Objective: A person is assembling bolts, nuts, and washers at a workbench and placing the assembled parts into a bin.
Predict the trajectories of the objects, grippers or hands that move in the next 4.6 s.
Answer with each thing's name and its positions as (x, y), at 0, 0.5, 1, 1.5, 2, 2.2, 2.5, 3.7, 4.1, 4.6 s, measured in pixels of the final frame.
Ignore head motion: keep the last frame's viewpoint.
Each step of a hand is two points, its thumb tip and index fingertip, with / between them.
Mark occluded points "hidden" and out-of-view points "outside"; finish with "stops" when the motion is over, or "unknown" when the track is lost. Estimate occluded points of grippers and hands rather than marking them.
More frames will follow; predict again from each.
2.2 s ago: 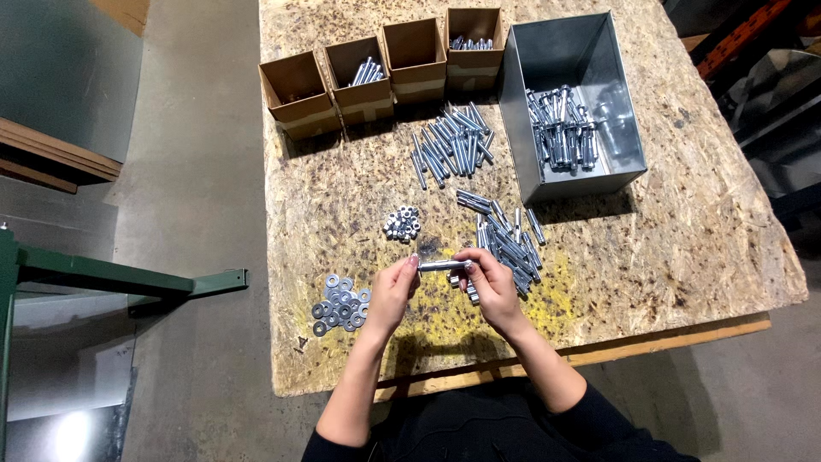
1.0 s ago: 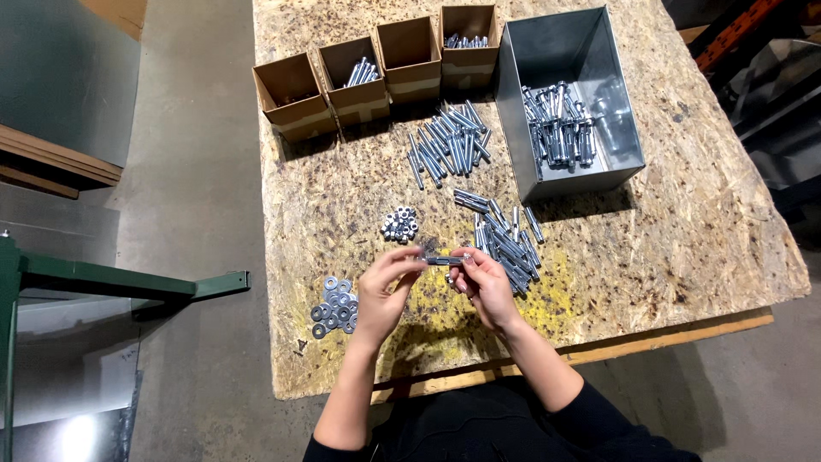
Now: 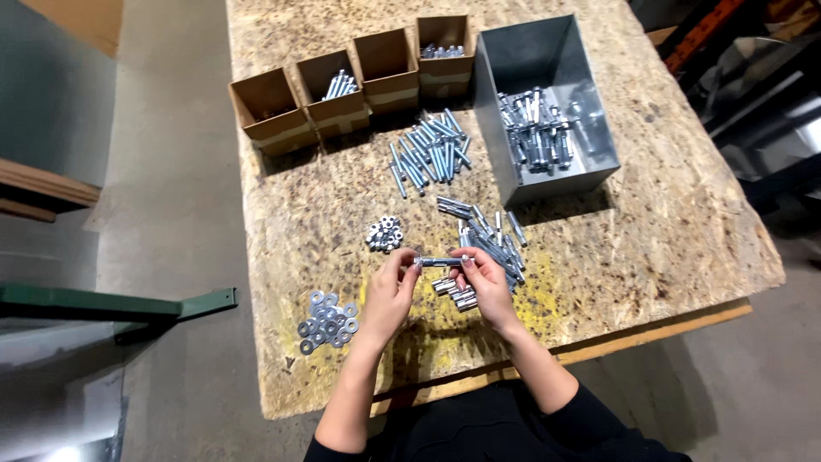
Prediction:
steel sleeve anchor assembly: (441, 262) (468, 250) (481, 247) (547, 196) hidden hidden hidden hidden hidden hidden
threaded steel bolt: hidden hidden hidden hidden hidden hidden hidden (395, 180) (395, 186) (485, 229)
left hand: (418, 266)/(420, 260) (439, 241)/(443, 268) (465, 238)/(461, 249) (470, 220)/(476, 219) (437, 235)/(441, 239) (427, 240)/(432, 242) (420, 245)/(425, 246) (345, 295)/(349, 296) (390, 302)/(391, 299) (441, 291)/(434, 285)
right hand: (464, 258)/(452, 252) (495, 249)/(481, 243) (499, 255)/(486, 265) (535, 217)/(538, 205) (522, 160)/(527, 160) (524, 160)/(530, 157) (524, 154)/(526, 156) (396, 195)/(406, 191) (399, 201)/(411, 207) (473, 246)/(471, 237)

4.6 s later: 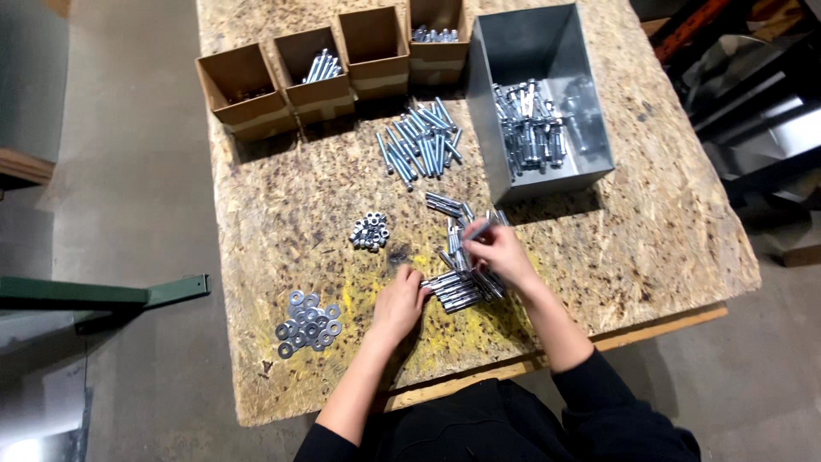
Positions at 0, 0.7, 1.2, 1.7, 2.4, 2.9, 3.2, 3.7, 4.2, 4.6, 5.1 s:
threaded steel bolt: (478, 231) (459, 262) (440, 277) (438, 269) (419, 284) (417, 277) (431, 269) (430, 267) (428, 269) (424, 271) (426, 276)
slotted steel sleeve: (434, 281) (417, 266) (429, 280) (434, 271) (416, 285) (415, 277) (425, 267) (426, 267) (424, 269) (420, 271) (421, 276)
flat steel washer: hidden hidden hidden hidden (296, 294) (389, 267) (411, 264) (412, 264) (411, 266) (405, 270) (404, 276)
steel hex nut: hidden hidden hidden hidden hidden hidden hidden hidden (357, 248) (396, 270) (399, 276)
left hand: (429, 292)/(422, 285) (400, 278)/(404, 272) (416, 287)/(422, 280) (422, 279)/(422, 269) (301, 298)/(291, 294) (385, 283)/(387, 270) (412, 282)/(413, 259) (357, 255)/(354, 246) (364, 257)/(355, 252) (400, 280)/(396, 267) (402, 284)/(396, 273)
right hand: (465, 248)/(463, 238) (481, 259)/(461, 255) (461, 269)/(440, 262) (457, 259)/(438, 261) (429, 282)/(425, 280) (431, 277)/(428, 273) (440, 270)/(437, 264) (443, 268)/(439, 263) (441, 269)/(438, 265) (440, 273)/(438, 267) (439, 278)/(438, 271)

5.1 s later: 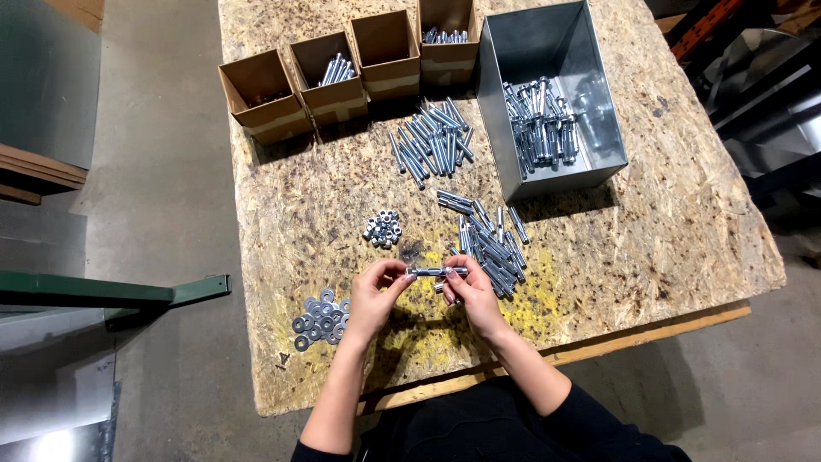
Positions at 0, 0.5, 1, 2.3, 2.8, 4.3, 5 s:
threaded steel bolt: (437, 271) (438, 273) (435, 279) (444, 268) (437, 273) (572, 116) hidden
left hand: (414, 278)/(407, 268) (412, 273)/(412, 287) (406, 270)/(405, 299) (423, 277)/(424, 266) (418, 269)/(422, 278) (448, 245)/(457, 242) (421, 250)/(429, 247)
right hand: (450, 273)/(449, 266) (450, 274)/(448, 268) (443, 279)/(442, 275) (457, 270)/(454, 265) (451, 277)/(444, 276) (562, 123)/(569, 136) (555, 97)/(559, 95)

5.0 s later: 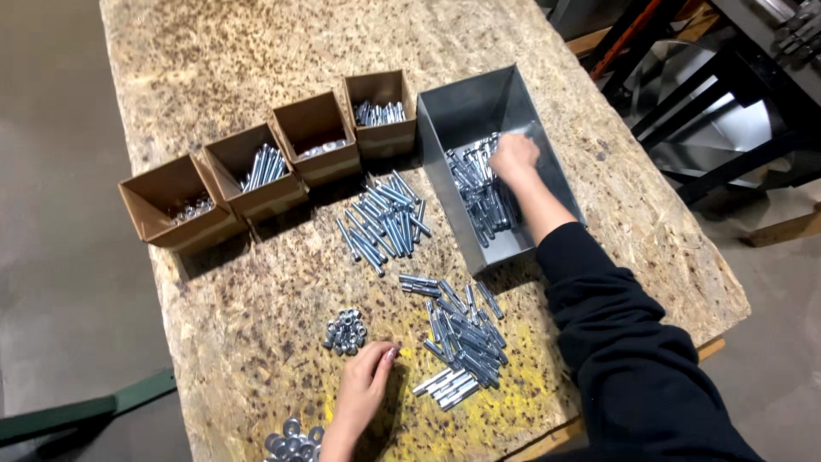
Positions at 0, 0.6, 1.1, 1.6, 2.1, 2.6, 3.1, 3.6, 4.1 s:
slotted steel sleeve: hidden (427, 289) (420, 287) (373, 314) (267, 389) (255, 407) (282, 415) (335, 431) (361, 430)
threaded steel bolt: (346, 240) (346, 240) (346, 240) (346, 240) (346, 240) (326, 254) (367, 363) (398, 390) (404, 392)
left hand: (391, 356)/(398, 348) (410, 295)/(414, 280) (415, 297)/(408, 289) (363, 326)/(363, 310) (267, 398)/(266, 387) (254, 415)/(251, 406) (283, 424)/(275, 410) (334, 436)/(332, 423) (379, 433)/(369, 425)
right hand: (500, 156)/(504, 152) (534, 254)/(531, 252) (518, 379)/(512, 374) (437, 319)/(433, 315) (350, 258)/(359, 255) (338, 267)/(347, 277) (394, 374)/(385, 364) (430, 405)/(422, 392) (438, 404)/(430, 394)

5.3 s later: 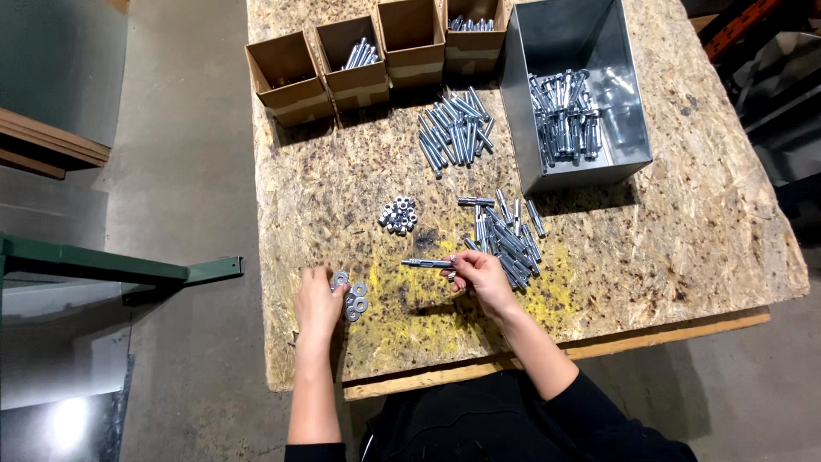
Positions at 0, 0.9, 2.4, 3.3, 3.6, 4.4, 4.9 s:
slotted steel sleeve: (430, 263) (428, 263) (436, 254) (445, 244) (444, 247) (436, 259) (439, 263)
threaded steel bolt: (427, 263) (426, 263) (434, 254) (443, 246) (441, 248) (434, 259) (438, 264)
flat steel washer: hidden (347, 278) (414, 245) (425, 234) (424, 236) (413, 255) (418, 262)
steel hex nut: hidden hidden hidden hidden (380, 227) (408, 255) (412, 262)
left hand: (347, 288)/(331, 277) (355, 282)/(347, 282) (409, 255)/(410, 239) (386, 232)/(380, 223) (382, 235)/(379, 226) (408, 258)/(411, 252) (411, 265)/(415, 263)
right hand: (452, 259)/(446, 260) (449, 258)/(444, 261) (456, 256)/(453, 254) (465, 248)/(460, 249) (463, 251)/(459, 251) (456, 263)/(455, 256) (461, 265)/(459, 263)

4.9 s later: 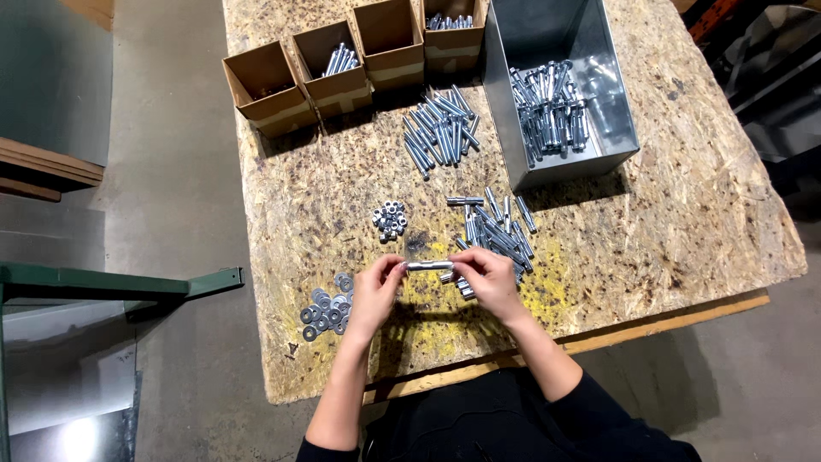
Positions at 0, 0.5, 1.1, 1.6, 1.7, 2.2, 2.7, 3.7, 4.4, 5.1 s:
slotted steel sleeve: (430, 266) (432, 261) (433, 260) (433, 262) (430, 263) (435, 265) (463, 242) hidden hidden hidden
threaded steel bolt: (430, 266) (432, 261) (431, 260) (433, 262) (430, 263) (435, 265) (463, 242) hidden hidden hidden
flat steel washer: (408, 266) (408, 259) (407, 257) (411, 262) (407, 261) (429, 248) (453, 233) hidden hidden hidden
left hand: (402, 269)/(406, 266) (398, 259)/(404, 258) (398, 258)/(406, 259) (408, 261)/(410, 258) (404, 257)/(401, 249) (411, 263)/(412, 274) (447, 231)/(449, 235) (418, 229)/(422, 232) (407, 233)/(412, 238) (378, 249)/(376, 235)
right hand: (451, 267)/(449, 264) (453, 255)/(448, 258) (454, 255)/(451, 257) (453, 257)/(449, 256) (451, 258)/(447, 258) (456, 256)/(453, 277) (473, 261)/(464, 259) (535, 88)/(541, 86) (547, 83)/(544, 80) (469, 209)/(466, 196)

